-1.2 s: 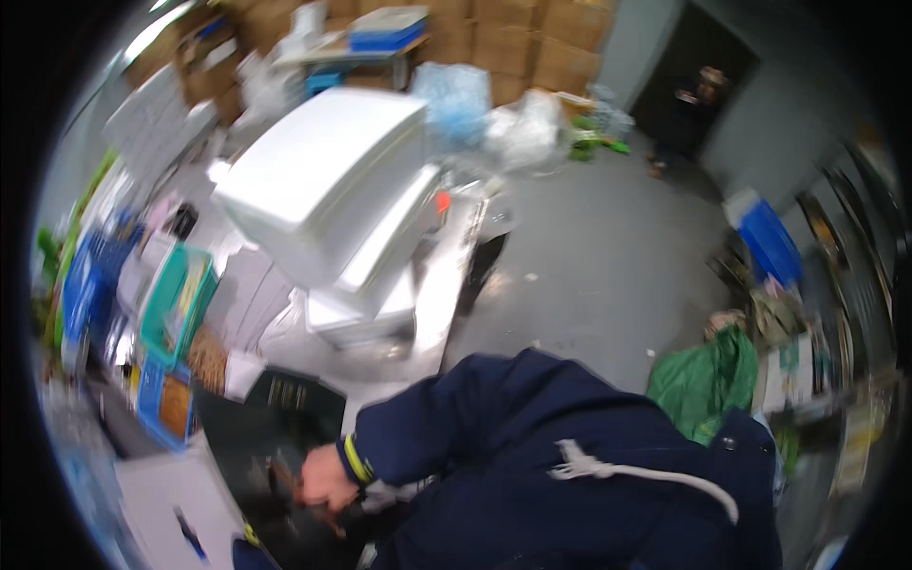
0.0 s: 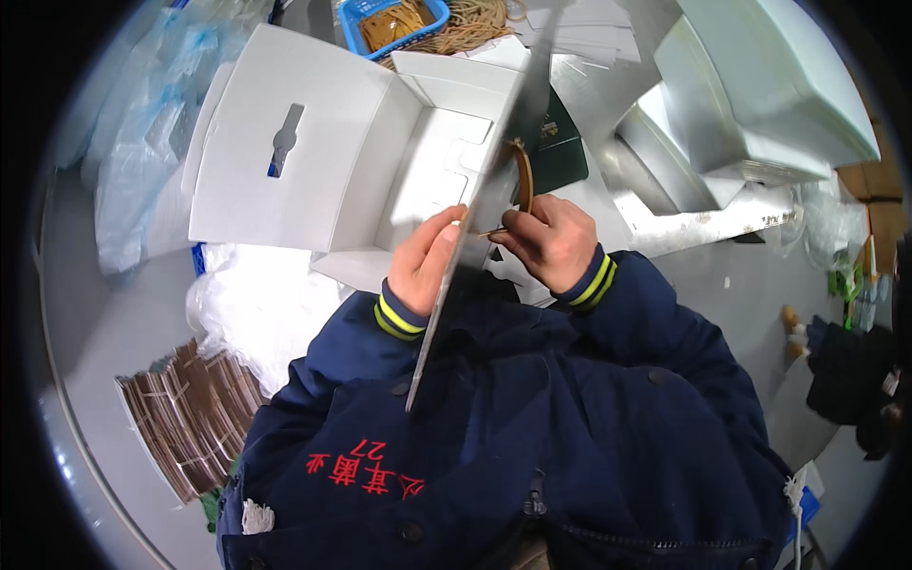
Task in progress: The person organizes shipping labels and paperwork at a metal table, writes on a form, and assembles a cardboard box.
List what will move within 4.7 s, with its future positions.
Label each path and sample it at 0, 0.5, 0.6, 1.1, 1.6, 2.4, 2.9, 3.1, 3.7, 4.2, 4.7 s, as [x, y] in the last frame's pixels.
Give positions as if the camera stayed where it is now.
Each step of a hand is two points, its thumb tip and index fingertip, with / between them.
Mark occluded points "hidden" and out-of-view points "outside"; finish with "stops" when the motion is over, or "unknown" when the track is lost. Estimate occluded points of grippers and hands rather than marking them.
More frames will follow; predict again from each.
dark green cardboard gift box with white interior: [406, 178] [404, 203] [393, 198] [421, 199] [424, 193] [447, 192] [498, 193] stops
brown handle strap: [523, 178] [502, 192] [496, 184] [508, 190] [508, 202] [516, 196] stops
small white cardboard cutout strip: hidden hidden hidden hidden hidden [563, 247] [705, 245] [736, 237] [731, 248] [708, 256] [699, 260]
left hand: [455, 236]/[466, 217] [463, 260]/[458, 239] [464, 264]/[464, 230] [455, 251]/[466, 211] [477, 247]/[484, 231] [450, 263]/[453, 243] [425, 513]/[375, 509] [627, 426]/[638, 408] [670, 364]/[683, 360] [680, 358]/[689, 351] [681, 355]/[688, 350]
right hand: [504, 238]/[515, 226] [525, 227]/[523, 221] [516, 222]/[511, 217] [531, 232]/[537, 194] [510, 278]/[513, 260] [560, 266]/[558, 255] [694, 257]/[688, 254] [728, 253]/[718, 254] [726, 263]/[721, 262] [703, 275]/[700, 275] [694, 275]/[691, 277]

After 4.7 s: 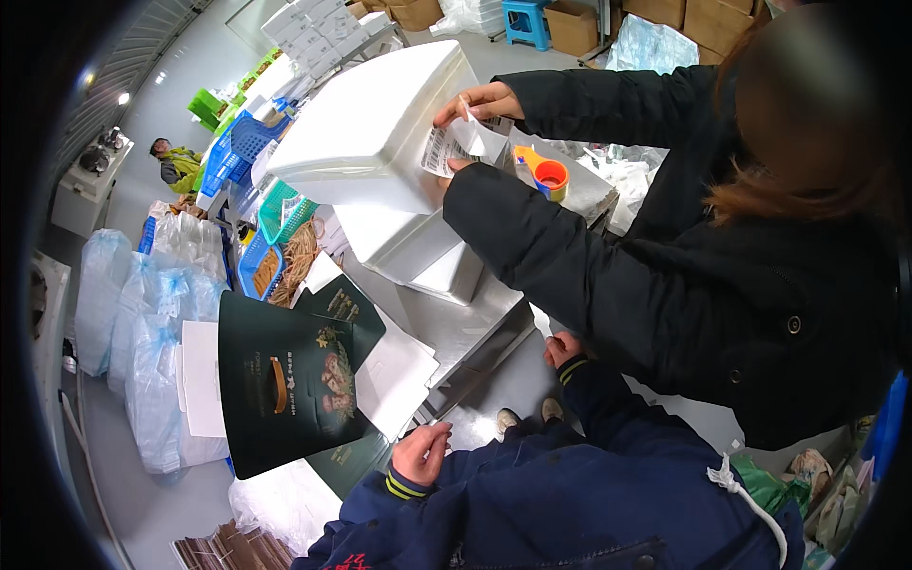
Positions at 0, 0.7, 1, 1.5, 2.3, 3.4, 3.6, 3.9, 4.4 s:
small white cardboard cutout strip: [543, 322] [532, 318] [540, 311] [558, 289] [564, 269] [570, 271] [575, 269] [585, 259] [621, 169]
left hand: [441, 435]/[447, 429] [445, 436]/[449, 428] [451, 437]/[453, 428] [448, 438]/[450, 427] [442, 440]/[445, 432] [447, 440]/[449, 430] [442, 436]/[443, 427] [423, 427]/[425, 417] [439, 401]/[440, 392]
right hand: [546, 339]/[546, 342] [540, 336]/[540, 339] [544, 332]/[545, 333] [562, 310]/[559, 311] [573, 281]/[567, 285] [579, 291]/[575, 292] [584, 290]/[578, 292] [593, 281]/[586, 283] [634, 186]/[625, 188]

